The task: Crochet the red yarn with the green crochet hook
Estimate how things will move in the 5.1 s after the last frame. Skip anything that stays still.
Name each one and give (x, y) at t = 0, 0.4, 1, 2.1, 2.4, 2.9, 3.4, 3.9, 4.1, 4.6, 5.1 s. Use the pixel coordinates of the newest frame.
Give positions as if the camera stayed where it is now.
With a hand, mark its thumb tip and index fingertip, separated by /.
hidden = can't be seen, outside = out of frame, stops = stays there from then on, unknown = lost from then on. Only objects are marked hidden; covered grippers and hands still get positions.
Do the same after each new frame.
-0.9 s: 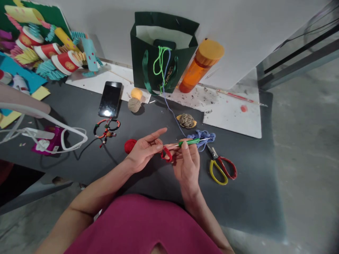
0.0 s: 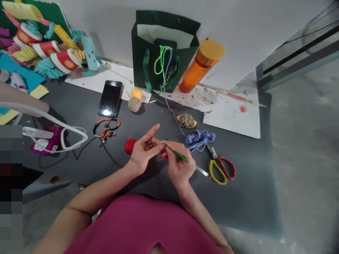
green crochet hook: (180, 156) (185, 152) (190, 142) (192, 142) (195, 144) (186, 153) (180, 161) (194, 151) (196, 150) (186, 147) (182, 158)
left hand: (165, 145)/(160, 126) (164, 147)/(164, 130) (163, 152)/(170, 136) (166, 149)/(166, 132) (165, 149)/(166, 133) (162, 148)/(165, 132) (164, 147)/(163, 126) (164, 147)/(162, 125) (164, 147)/(162, 127) (164, 150)/(166, 132) (164, 147)/(164, 131)
right hand: (167, 148)/(164, 147) (171, 148)/(171, 146) (181, 142)/(178, 144) (185, 141)/(181, 144) (187, 143)/(183, 147) (172, 149)/(167, 148) (166, 152)/(165, 150) (183, 148)/(180, 149) (186, 147)/(183, 149) (177, 143)/(174, 146) (168, 151)/(167, 148)

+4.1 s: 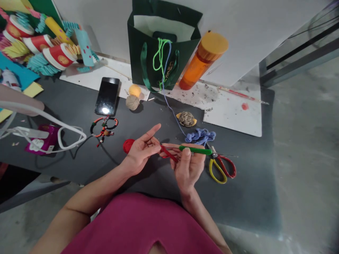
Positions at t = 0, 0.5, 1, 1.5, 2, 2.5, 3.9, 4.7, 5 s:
green crochet hook: (196, 150) (185, 147) (181, 158) (192, 145) (185, 143) (185, 143) (194, 148) stops
left hand: (163, 147)/(161, 127) (163, 150)/(165, 132) (163, 147)/(163, 130) (162, 149)/(164, 134) (164, 150)/(165, 134) (165, 150)/(165, 134) (162, 148)/(160, 124) stops
right hand: (185, 147)/(183, 149) (176, 144)/(173, 146) (167, 151)/(166, 149) (185, 142)/(181, 144) (179, 142)/(175, 144) (179, 142)/(175, 144) (186, 146)/(182, 149) stops

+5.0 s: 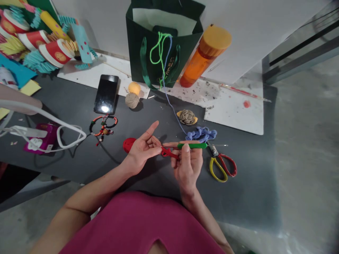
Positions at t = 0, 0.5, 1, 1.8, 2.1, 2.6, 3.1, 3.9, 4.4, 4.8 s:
green crochet hook: (193, 145) (192, 144) (195, 145) (195, 149) (187, 151) (189, 146) (186, 149) (184, 159) (183, 152) (187, 145)
left hand: (164, 148)/(159, 122) (164, 148)/(155, 120) (164, 147)/(154, 119) (164, 149)/(155, 119) (164, 148)/(156, 120) (162, 145)/(155, 119) (164, 148)/(144, 120) (163, 146)/(148, 118) stops
right hand: (185, 144)/(181, 148) (185, 141)/(181, 146) (188, 143)/(183, 147) (184, 147)/(181, 149) (177, 148)/(174, 148) (181, 143)/(177, 146) (177, 146)/(174, 147) (171, 153)/(171, 152) (173, 149)/(173, 149) (180, 144)/(177, 146)

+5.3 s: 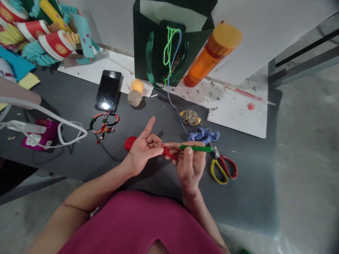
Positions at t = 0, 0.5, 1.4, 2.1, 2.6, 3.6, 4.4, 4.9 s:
green crochet hook: (197, 148) (197, 153) (188, 167) (187, 165) (177, 167) (199, 153) (198, 149) (195, 153)
left hand: (165, 149)/(151, 117) (164, 147)/(150, 114) (166, 148)/(148, 114) (165, 148)/(145, 112) (165, 147)/(143, 115) (165, 148)/(151, 120) (166, 150)/(152, 117) (167, 149)/(166, 125)
right hand: (185, 147)/(184, 148) (184, 149)/(183, 150) (170, 157)/(169, 154) (169, 157)/(170, 153) (163, 155)/(163, 152) (187, 151)/(184, 150) (189, 146)/(186, 148) (180, 154)/(176, 153)

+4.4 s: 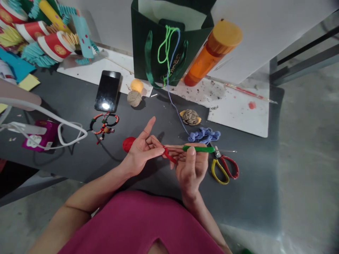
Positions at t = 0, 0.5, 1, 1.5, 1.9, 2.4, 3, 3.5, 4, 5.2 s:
green crochet hook: (199, 149) (195, 154) (194, 149) (191, 148) (194, 146) (197, 145) (199, 146) (198, 149) (191, 157) (184, 180)
left hand: (166, 150)/(152, 117) (166, 149)/(166, 125) (165, 152)/(163, 125) (167, 155)/(161, 121) (167, 156)/(159, 117) (167, 155)/(159, 118) (165, 151)/(160, 119) (162, 150)/(160, 119) (158, 146)/(166, 126) (161, 145)/(151, 114)
right hand: (190, 146)/(186, 148) (180, 154)/(176, 153) (184, 150)/(180, 151) (182, 148)/(179, 149) (187, 145)/(183, 147) (188, 145)/(185, 147) (188, 146)/(186, 148) (186, 149)/(183, 149) (177, 154)/(173, 150) (167, 163)/(167, 161)

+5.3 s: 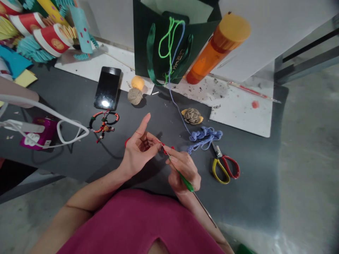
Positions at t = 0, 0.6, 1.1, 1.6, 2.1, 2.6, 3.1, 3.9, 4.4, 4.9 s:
green crochet hook: (186, 182) (181, 170) (189, 162) (202, 161) (201, 152) (188, 149) (180, 166) (198, 157) (185, 146) (182, 146)
red crocheted yarn piece: (165, 150) (166, 151) (168, 152) (171, 155) (171, 155) (170, 151) (167, 150) (170, 154) (170, 158) (168, 152)
left hand: (163, 145)/(152, 113) (168, 151)/(147, 116) (165, 152)/(156, 123) (165, 152)/(158, 126) (165, 153)/(158, 119) (166, 152)/(164, 120) (168, 147)/(160, 121) (165, 151)/(166, 126) (169, 157)/(173, 134) (165, 149)/(170, 129)
right hand: (167, 163)/(170, 162) (167, 155)/(167, 155) (175, 158)/(175, 154) (190, 159)/(186, 155) (187, 150)/(179, 150) (179, 146)/(176, 148) (165, 154)/(166, 151) (185, 155)/(180, 151) (181, 144)/(175, 146) (172, 146)/(168, 144)

